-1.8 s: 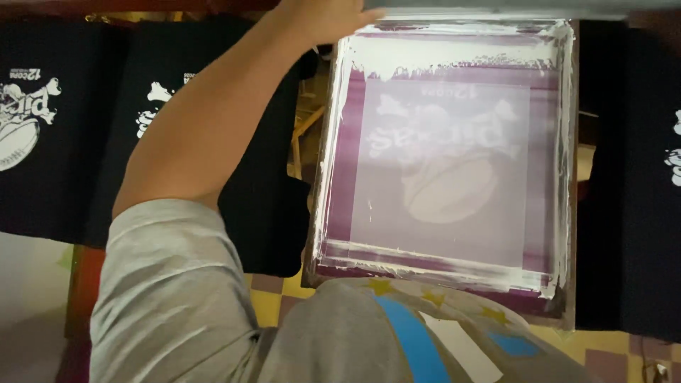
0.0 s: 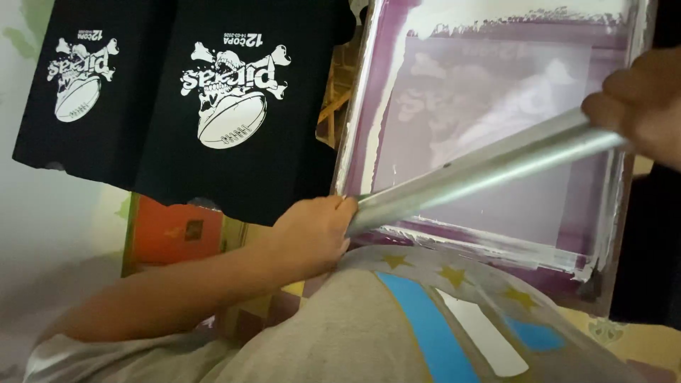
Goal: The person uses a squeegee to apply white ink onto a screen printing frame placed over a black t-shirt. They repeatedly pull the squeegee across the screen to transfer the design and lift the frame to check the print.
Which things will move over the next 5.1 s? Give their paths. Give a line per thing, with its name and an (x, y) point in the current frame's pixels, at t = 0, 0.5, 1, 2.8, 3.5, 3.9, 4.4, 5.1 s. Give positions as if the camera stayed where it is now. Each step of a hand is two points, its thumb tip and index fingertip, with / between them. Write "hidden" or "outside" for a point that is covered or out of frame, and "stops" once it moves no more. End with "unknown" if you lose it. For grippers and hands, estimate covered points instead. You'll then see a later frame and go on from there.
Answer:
metal squeegee with green blade: (479, 173) (623, 72) (657, 54) outside outside (518, 5) (506, 6) outside
left hand: (344, 236)/(343, 222) (427, 99)/(442, 87) (488, 53)/(528, 22) outside (394, 9)/outside (388, 19)/(393, 11) (384, 25)/(394, 4) (404, 1)/outside

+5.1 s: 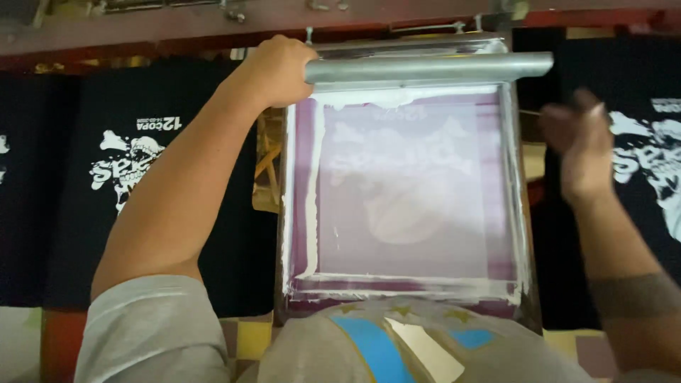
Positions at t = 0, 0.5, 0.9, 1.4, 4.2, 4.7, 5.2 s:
metal squeegee with green blade: (410, 72) (409, 79) (413, 83) (407, 70) (407, 61) (397, 65) (397, 74)
purple screen printing frame: (406, 179) (407, 193) (407, 195) (406, 189) (396, 178) stops
left hand: (312, 87)/(317, 56) (312, 92)/(314, 66) (313, 98)/(307, 94) (314, 86)/(312, 61) (310, 80)/(316, 34) (307, 81)/(306, 56) (309, 91)/(304, 68)
right hand: (605, 107)/(582, 91) (578, 166)/(533, 144) (567, 164)/(531, 152) (555, 156)/(530, 140) (512, 300)/(521, 227) (472, 79)/(500, 52) (459, 86)/(485, 35)

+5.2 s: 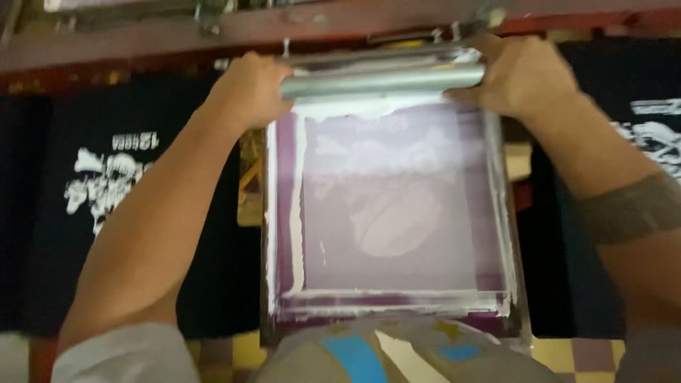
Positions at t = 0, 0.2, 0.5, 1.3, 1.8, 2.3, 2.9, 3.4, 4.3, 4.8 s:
metal squeegee with green blade: (383, 84) (378, 88) (382, 97) (388, 182) (390, 291) (391, 317) (377, 93) (379, 180) (164, 207) (176, 238)
left hand: (293, 103)/(287, 79) (293, 105)/(288, 89) (283, 114)/(286, 97) (281, 200)/(295, 186) (264, 313)/(292, 279) (274, 328)/(289, 316) (284, 115)/(291, 80) (283, 195)/(296, 166) (246, 315)/(235, 287) (247, 308)/(236, 291)
right hand: (447, 96)/(471, 43) (447, 101)/(469, 75) (456, 110)/(471, 88) (475, 199)/(477, 174) (471, 326)/(486, 286) (486, 338)/(505, 333) (456, 111)/(461, 76) (486, 199)/(472, 175) (535, 313)/(528, 277) (536, 293)/(526, 260)

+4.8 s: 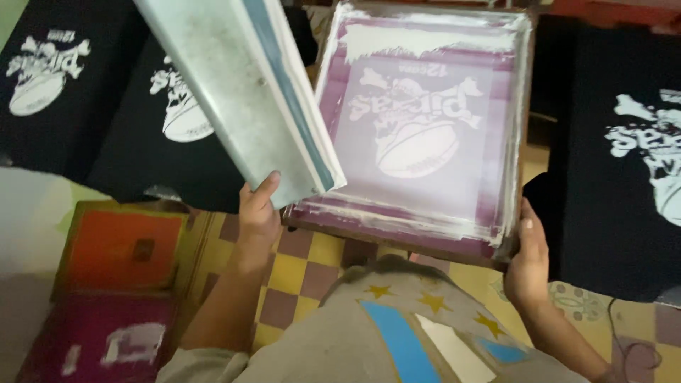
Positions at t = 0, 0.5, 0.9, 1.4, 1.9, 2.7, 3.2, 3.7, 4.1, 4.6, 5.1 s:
metal squeegee with green blade: (243, 90) (248, 82) (247, 91) (233, 86) (257, 85) (303, 84) (308, 72) (302, 38) outside outside outside
left hand: (279, 169)/(273, 157) (277, 199)/(281, 178) (273, 175)/(276, 154) (273, 182)/(270, 160) (283, 199)/(281, 177) (297, 180)/(297, 162) (303, 161)/(296, 153) (306, 151)/(299, 139) (278, 108)/(256, 83) (288, 55)/(278, 41) outside
right hand: (530, 220)/(528, 197) (535, 222)/(529, 204) (519, 221)/(526, 197) (511, 232)/(535, 202) (520, 226)/(533, 198) (520, 213)/(500, 188) (506, 202)/(519, 172) (599, 178)/(568, 153) (583, 175)/(549, 151) (579, 182)/(539, 157) unknown

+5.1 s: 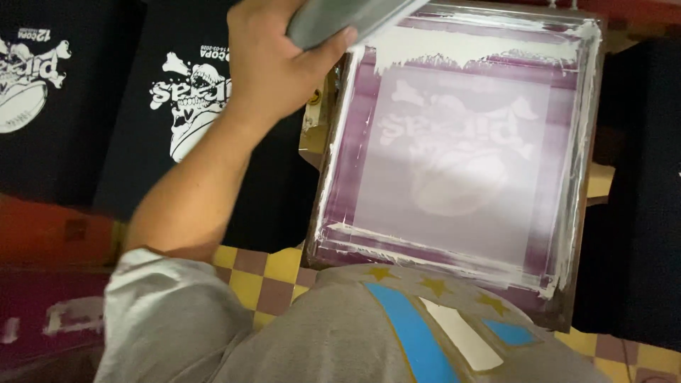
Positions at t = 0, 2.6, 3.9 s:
metal squeegee with green blade: (356, 13) (515, 77) (483, 85)
left hand: (355, 28)/(322, 28) (381, 23)/(356, 12) (349, 84)/(358, 85)

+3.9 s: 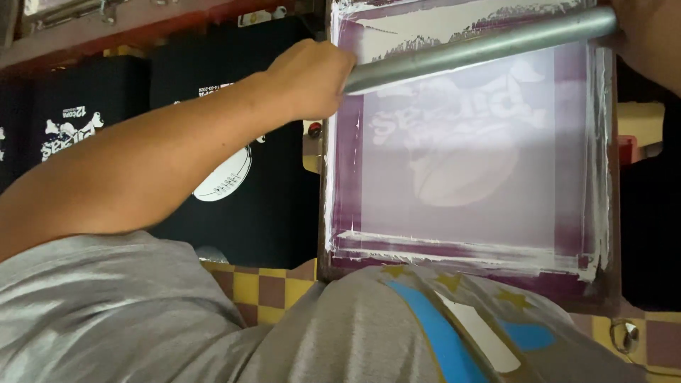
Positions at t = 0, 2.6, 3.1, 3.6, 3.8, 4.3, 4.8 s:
metal squeegee with green blade: (479, 51) (660, 94) (628, 3) outside outside outside outside
left hand: (323, 92)/(333, 91) (448, 76)/(491, 49) (411, 32)/(448, 16) (357, 8)/outside (356, 9)/outside (356, 5)/outside outside
right hand: (585, 41)/(594, 27) outside unknown

